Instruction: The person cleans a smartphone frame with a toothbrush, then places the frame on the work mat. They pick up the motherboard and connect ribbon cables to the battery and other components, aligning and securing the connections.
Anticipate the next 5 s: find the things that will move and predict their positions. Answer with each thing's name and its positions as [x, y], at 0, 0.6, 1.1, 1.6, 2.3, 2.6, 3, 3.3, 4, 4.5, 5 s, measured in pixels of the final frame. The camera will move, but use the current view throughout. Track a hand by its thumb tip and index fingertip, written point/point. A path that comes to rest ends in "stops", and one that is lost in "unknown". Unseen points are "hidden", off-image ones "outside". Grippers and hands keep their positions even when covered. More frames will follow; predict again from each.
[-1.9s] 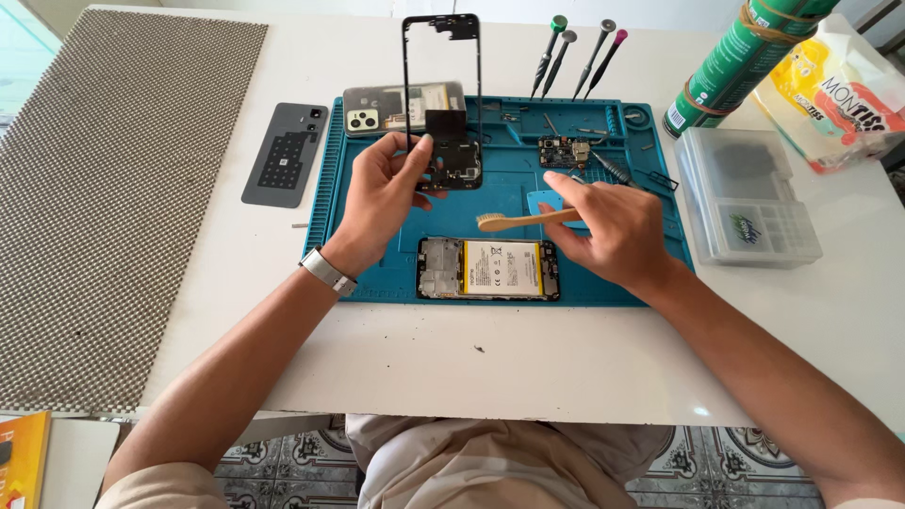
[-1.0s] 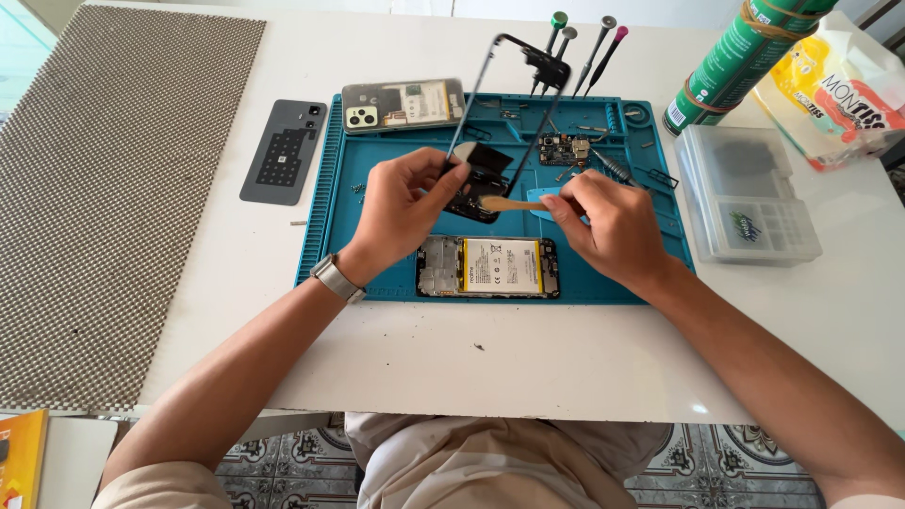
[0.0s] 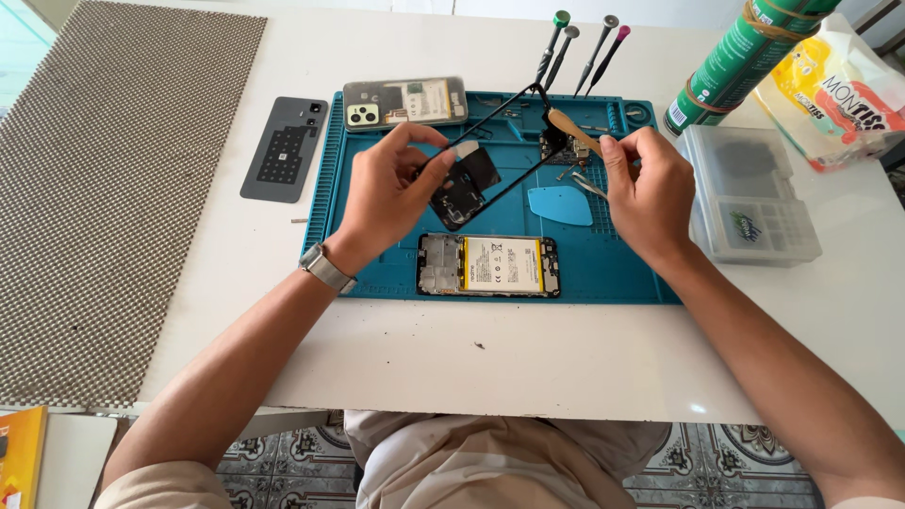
black smartphone frame: [495, 158] [498, 193] [513, 171] [502, 173] [509, 206] [517, 248] [487, 215] [458, 175] [440, 129] [439, 140] [448, 150]
bamboo toothbrush: [591, 144] [577, 165] [600, 142] [600, 164] [547, 184] [539, 193] [536, 190] [542, 185] [520, 234] [509, 282] [498, 302]
opened phone body with battery: [488, 266] [488, 266] [488, 266] [488, 266] [488, 266] [488, 266] [488, 266] [488, 266] [484, 253] [492, 216] [492, 216]
left hand: [449, 158]/[443, 149] [456, 178]/[454, 146] [471, 224]/[457, 116] [445, 197]/[448, 114] [468, 221]/[473, 135] [476, 234]/[491, 171] [451, 197]/[461, 145] [413, 166]/[420, 110] [404, 129]/[383, 96] [415, 143]/[385, 100] [431, 158]/[402, 108]
right hand: [603, 137]/[617, 162] [563, 178]/[579, 199] [586, 159]/[597, 199] [578, 179]/[588, 213] [556, 194]/[557, 172] [544, 206]/[543, 179] [543, 203]/[543, 180] [553, 199]/[551, 182] [516, 274]/[523, 228] [515, 305]/[524, 277] [514, 312]/[523, 300]

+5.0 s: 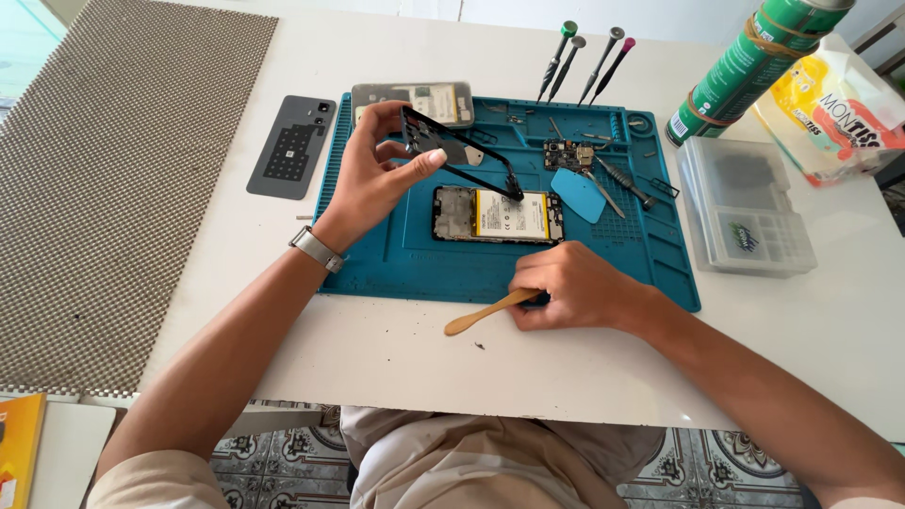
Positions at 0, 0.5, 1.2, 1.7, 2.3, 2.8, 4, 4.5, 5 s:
black smartphone frame: [458, 153] [460, 155] [478, 172] [487, 256] [489, 212] [446, 148] [519, 162] [502, 158] [499, 161]
bamboo toothbrush: [502, 304] [505, 312] [516, 293] [541, 192] [534, 197] [544, 188] [521, 243] [543, 209] [567, 168]
left hand: [441, 160]/[414, 110] [445, 164]/[414, 113] [443, 180]/[434, 113] [451, 196]/[485, 173] [442, 184]/[465, 132] [433, 168]/[407, 74] [471, 223]/[480, 176] [468, 225]/[470, 161] [482, 234]/[469, 156]
right hand: [518, 314]/[527, 303] [520, 318]/[526, 308] [523, 310]/[538, 294] [551, 208]/[550, 189] [542, 211]/[539, 201] [553, 197]/[552, 188] [527, 243]/[546, 257] [545, 211]/[563, 232] [573, 171]/[592, 196]

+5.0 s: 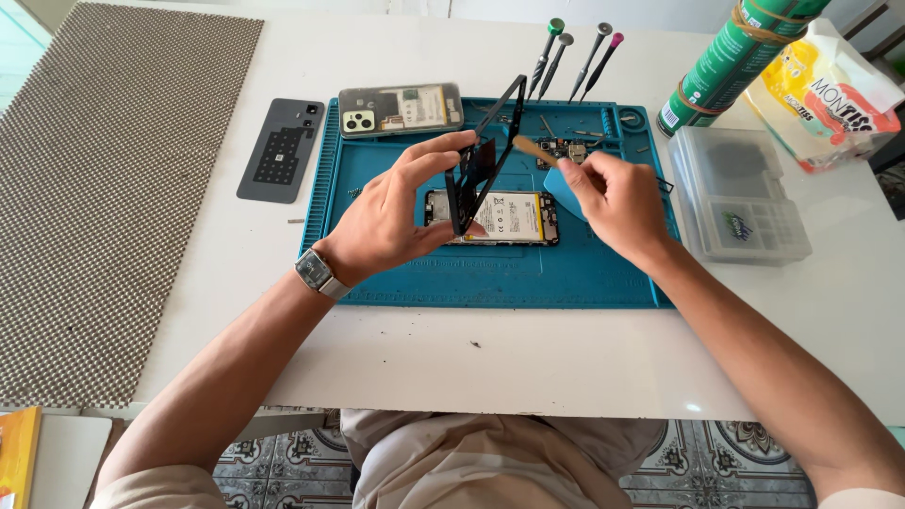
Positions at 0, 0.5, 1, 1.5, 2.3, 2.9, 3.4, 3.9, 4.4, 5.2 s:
black smartphone frame: [486, 158] [498, 160] [482, 161] [476, 153] [503, 184] [508, 184] [504, 184] [503, 183] [496, 164] [518, 178]
bamboo toothbrush: [557, 163] [522, 221] [540, 191] [585, 142] [613, 136] [613, 132] [613, 135] [614, 135] [578, 153] [523, 175]
left hand: [473, 232]/[455, 155] [477, 241]/[455, 158] [475, 237]/[440, 148] [431, 181]/[408, 103] [444, 168]/[446, 155] [475, 242]/[455, 135] [460, 181]/[456, 153] [460, 178]/[458, 153] [445, 158]/[455, 131] [436, 150]/[481, 141]
right hand: [563, 166]/[583, 191] [532, 225]/[543, 239] [546, 195]/[560, 221] [598, 154]/[594, 169] [585, 163]/[575, 180] [590, 159]/[575, 186] [589, 159]/[579, 182] [588, 160]/[578, 184] [575, 175]/[586, 158] [547, 205]/[523, 163]

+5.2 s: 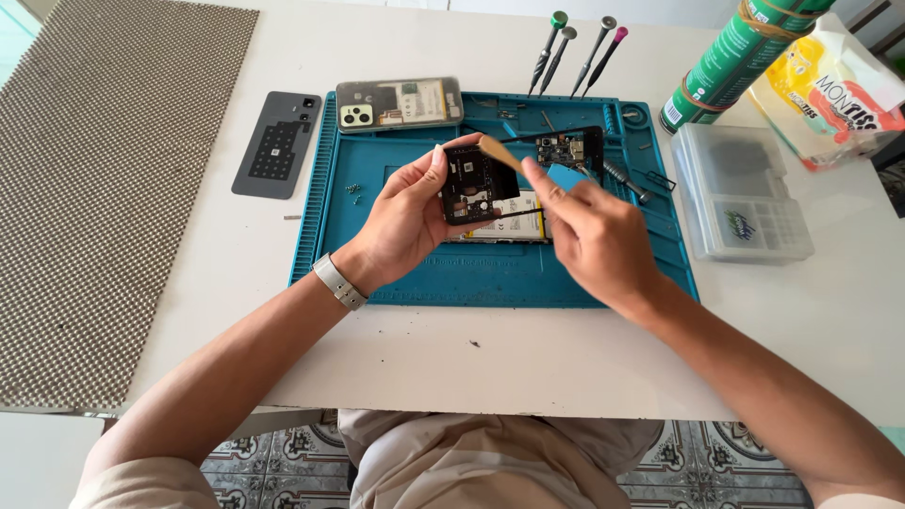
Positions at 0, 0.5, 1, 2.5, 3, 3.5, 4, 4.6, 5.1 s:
black smartphone frame: [520, 175] [526, 190] [528, 188] [498, 234] [474, 226] [473, 216] [488, 227] [477, 214] [492, 243]
bamboo toothbrush: [525, 173] [498, 213] [528, 175] [587, 151] [542, 189] [551, 174] [548, 187] [560, 174] [550, 189]
left hand: [438, 147]/[483, 138] [432, 145]/[489, 146] [469, 175]/[493, 147] [497, 215]/[518, 178] [466, 172]/[488, 149] [462, 167]/[486, 133] [485, 191]/[511, 154] [451, 156]/[481, 133] [484, 198]/[511, 165]
right hand: [549, 203]/[526, 161] [524, 240]/[489, 203] [555, 206]/[528, 164] [573, 189]/[578, 218] [554, 198]/[550, 197] [557, 187]/[562, 190] [553, 198]/[564, 205] [565, 185]/[577, 193] [552, 198]/[569, 196]

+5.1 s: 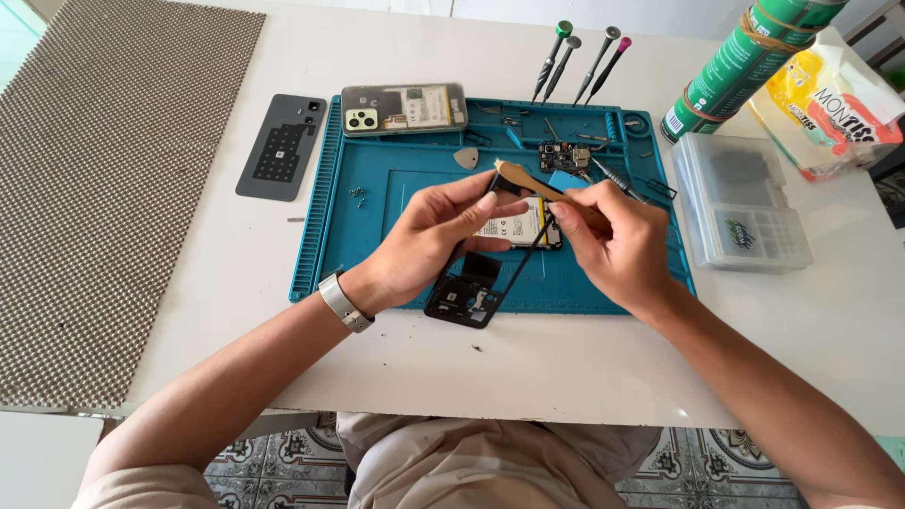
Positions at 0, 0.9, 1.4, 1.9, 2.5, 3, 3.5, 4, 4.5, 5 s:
black smartphone frame: [495, 247] [451, 195] [446, 192] [442, 191] [442, 192] [444, 190] [448, 194] [461, 200] stops
bamboo toothbrush: [553, 195] [539, 194] [523, 220] [515, 235] [501, 245] [495, 241] [488, 246] [485, 245] [492, 245] [510, 235]
left hand: [488, 203]/[515, 170] [432, 146]/[454, 120] [420, 140]/[443, 120] [415, 138]/[436, 118] [414, 137]/[437, 119] [415, 139]/[437, 116] [414, 137]/[435, 148] [425, 146]/[463, 136] stops
right hand: [555, 204]/[571, 203] [544, 205]/[557, 211] [528, 231]/[547, 234] [517, 246]/[533, 242] [505, 256]/[527, 254] [498, 253]/[518, 252] [489, 258]/[513, 256] [485, 259]/[512, 257] [494, 257]/[518, 251] [514, 244]/[533, 238]

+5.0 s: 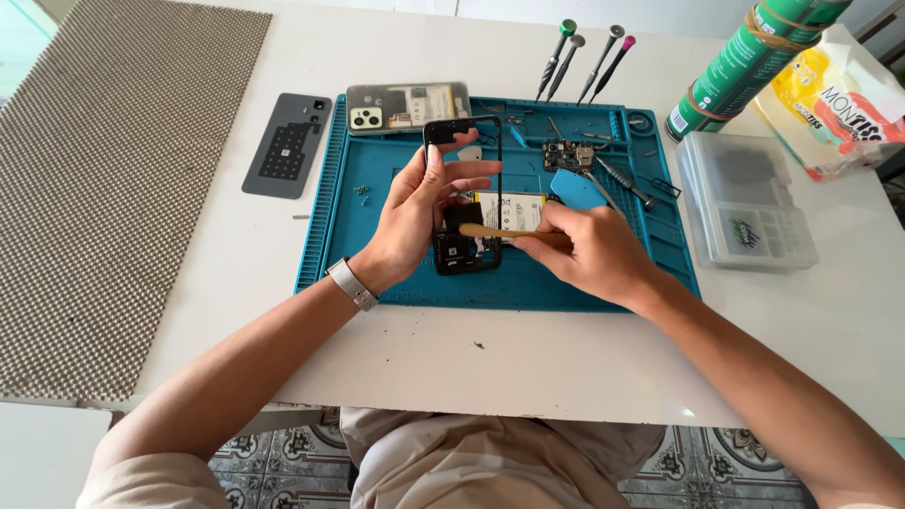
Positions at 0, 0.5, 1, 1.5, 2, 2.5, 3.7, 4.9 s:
black smartphone frame: [464, 195] [465, 195] [466, 194] [467, 194] [467, 193] [471, 196] [508, 178] [466, 223]
bamboo toothbrush: [516, 235] [521, 238] [528, 248] [523, 269] [496, 267] [518, 263] [587, 152] [546, 199]
left hand: [435, 152]/[475, 135] [436, 150]/[476, 134] [435, 149]/[475, 133] [439, 150]/[479, 138] [436, 150]/[477, 150] [441, 152]/[481, 152] [468, 211]/[489, 133] [472, 200]/[476, 142]
right hand: [520, 243]/[539, 238] [523, 249]/[550, 245] [531, 260]/[562, 261] [526, 283]/[557, 278] [497, 280]/[524, 269] [524, 278]/[551, 272] [579, 192]/[579, 216] [550, 209]/[552, 221]

